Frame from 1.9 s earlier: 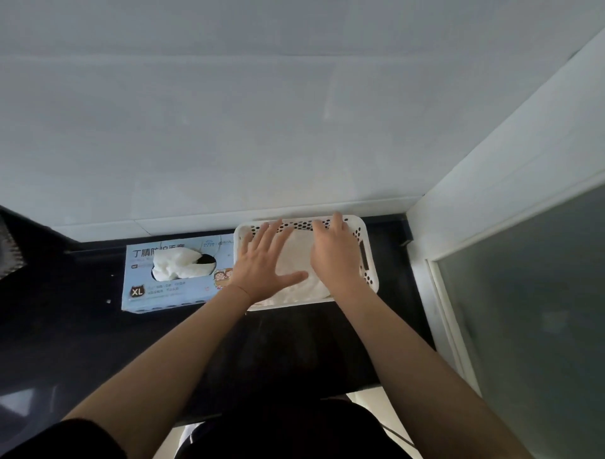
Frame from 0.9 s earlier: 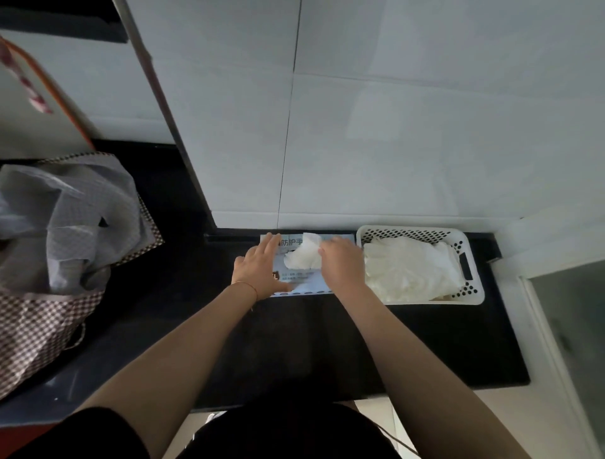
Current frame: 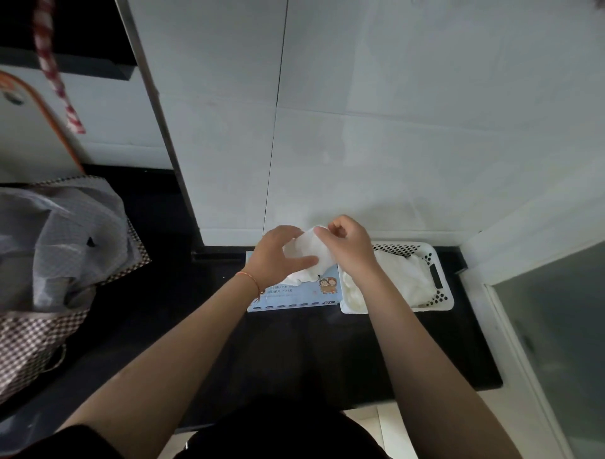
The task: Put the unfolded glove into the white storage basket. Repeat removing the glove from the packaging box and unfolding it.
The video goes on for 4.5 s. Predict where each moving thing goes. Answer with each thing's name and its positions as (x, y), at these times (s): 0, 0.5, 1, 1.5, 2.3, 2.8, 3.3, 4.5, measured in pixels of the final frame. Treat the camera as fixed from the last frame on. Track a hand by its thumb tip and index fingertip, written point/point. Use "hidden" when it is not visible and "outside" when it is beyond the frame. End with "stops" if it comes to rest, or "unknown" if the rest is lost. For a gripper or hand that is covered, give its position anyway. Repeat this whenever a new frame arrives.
white disposable glove: (308, 252) (302, 248) (321, 258) (320, 252) (323, 246) (363, 278) (396, 257) (409, 276)
left hand: (314, 256)/(305, 236) (293, 222)/(294, 245) (311, 237)/(313, 242) (300, 245)/(301, 244) (294, 232)/(301, 237) (354, 268)/(338, 264) (373, 252)/(365, 258) (393, 305)/(385, 262)
right hand: (319, 229)/(329, 237) (330, 225)/(325, 244) (325, 222)/(329, 226) (339, 222)/(344, 228) (349, 222)/(349, 229) (367, 231)/(368, 237) (419, 228)/(415, 238) (421, 273)/(418, 271)

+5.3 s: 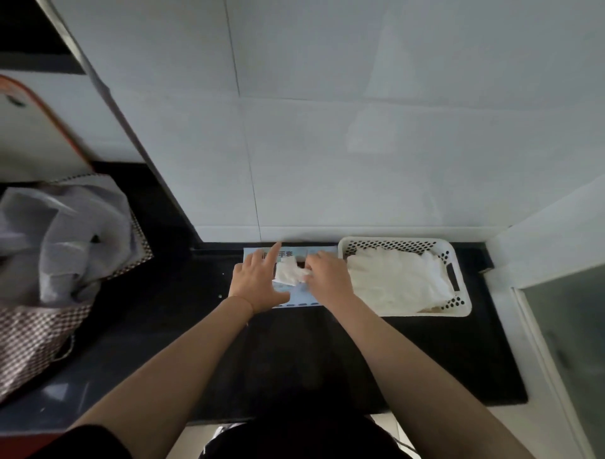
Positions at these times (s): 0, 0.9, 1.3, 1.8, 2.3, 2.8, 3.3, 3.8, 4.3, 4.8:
white disposable glove: (290, 272) (303, 253) (294, 247) (307, 257) (286, 241) (295, 262) (355, 256) (393, 285) (414, 279) (406, 280)
left hand: (288, 291)/(277, 241) (299, 247)/(291, 228) (282, 210)/(287, 219) (308, 237)/(300, 227) (292, 218)/(289, 221) (306, 238)/(300, 239) (342, 257)/(332, 264) (382, 263)/(369, 264) (418, 291)/(414, 261) (400, 305)/(394, 258)
right hand: (307, 271)/(307, 266) (320, 217)/(320, 224) (301, 221)/(315, 218) (318, 220)/(317, 196) (299, 223)/(312, 195) (319, 224)/(319, 225) (398, 223)/(395, 223) (442, 265)/(436, 265) (442, 261)/(439, 254) (437, 296)/(432, 275)

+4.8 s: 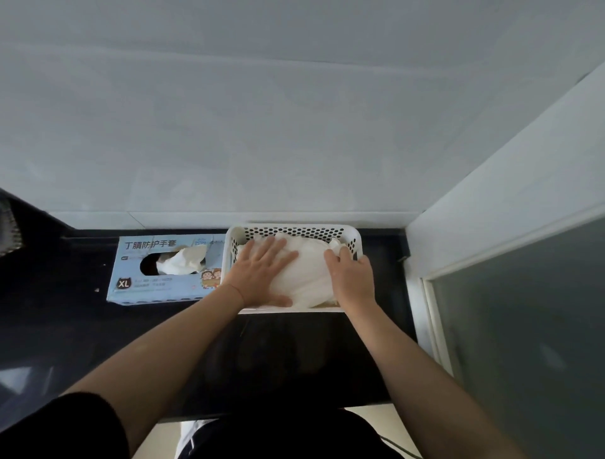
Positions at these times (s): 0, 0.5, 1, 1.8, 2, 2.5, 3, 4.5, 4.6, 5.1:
white disposable glove: (183, 261) (183, 261) (183, 261) (160, 255) (158, 247) (135, 234) (129, 259) (265, 278) (277, 274) (304, 272)
left hand: (293, 299)/(295, 247) (297, 299)/(296, 244) (181, 265)/(184, 246) (154, 281)/(150, 231) (154, 262)/(148, 219) (105, 198)/(111, 201) (132, 241)/(140, 194) (254, 246)/(244, 253) (267, 239)/(263, 242) (301, 293)/(299, 249)
right hand: (341, 288)/(336, 265) (340, 263)/(334, 247) (214, 259)/(214, 243) (175, 227)/(178, 229) (170, 215)/(172, 218) (163, 242)/(181, 249) (104, 200)/(111, 204) (326, 249)/(327, 245) (336, 247)/(337, 244) (341, 270)/(344, 240)

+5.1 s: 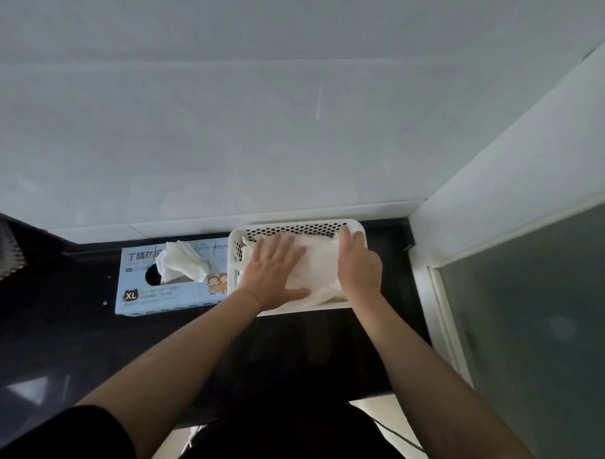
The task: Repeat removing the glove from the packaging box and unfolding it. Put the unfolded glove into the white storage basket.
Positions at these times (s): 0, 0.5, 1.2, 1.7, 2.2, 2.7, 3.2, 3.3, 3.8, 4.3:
white disposable glove: (310, 270) (297, 274) (297, 274) (297, 274) (297, 274) (297, 274) (297, 274) (297, 274) (297, 274) hidden
white disposable glove: (181, 262) (181, 262) (181, 262) (188, 258) (167, 255) (126, 262) (119, 283) (127, 272) (206, 261) (290, 268)
left hand: (309, 290)/(303, 245) (308, 293)/(299, 243) (307, 290)/(301, 241) (182, 292)/(163, 238) (150, 268)/(149, 250) (100, 243)/(129, 238) (118, 249)/(121, 250) (127, 260)/(130, 261) (177, 256)/(181, 261) (272, 232)/(273, 224)
right hand: (347, 263)/(348, 234) (305, 267)/(316, 246) (310, 258)/(330, 238) (189, 268)/(200, 262) (179, 244)/(174, 255) (123, 248)/(119, 247) (118, 233)/(140, 253) (130, 222)/(138, 248) (241, 230)/(240, 234) (343, 244)/(337, 242)

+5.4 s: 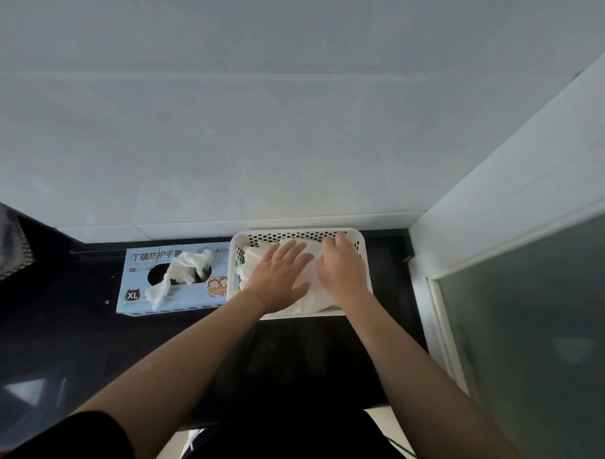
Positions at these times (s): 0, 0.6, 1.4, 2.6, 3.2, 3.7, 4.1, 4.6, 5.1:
white disposable glove: (181, 271) (181, 271) (192, 270) (148, 274) (185, 256) (241, 273) (294, 279) (306, 275) (299, 277)
left hand: (308, 282)/(311, 254) (302, 307)/(301, 255) (164, 288)/(145, 244) (129, 266)/(133, 250) (159, 261)/(162, 267) (220, 246)/(214, 255) (277, 245)/(281, 239) (305, 301)/(305, 254) (304, 303)/(300, 254)
right hand: (325, 251)/(327, 245) (302, 301)/(319, 249) (195, 269)/(196, 240) (126, 249)/(138, 249) (178, 212)/(179, 219) (291, 223)/(288, 235) (340, 250)/(336, 254) (339, 258)/(338, 243) (306, 262)/(309, 249)

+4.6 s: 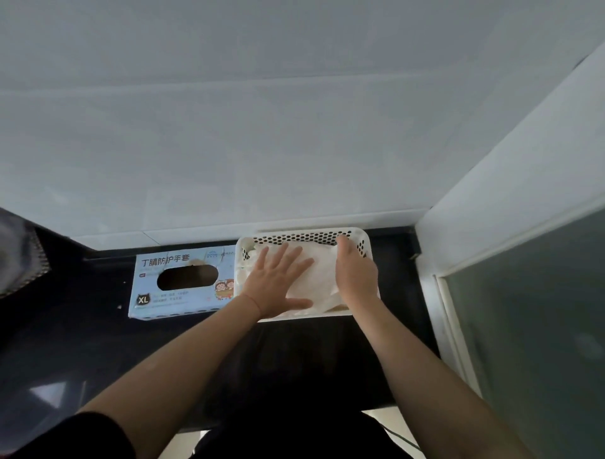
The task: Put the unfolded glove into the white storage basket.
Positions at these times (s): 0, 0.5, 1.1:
right hand: (344, 257)/(343, 242) (310, 262)/(314, 249) (311, 288)/(327, 254)

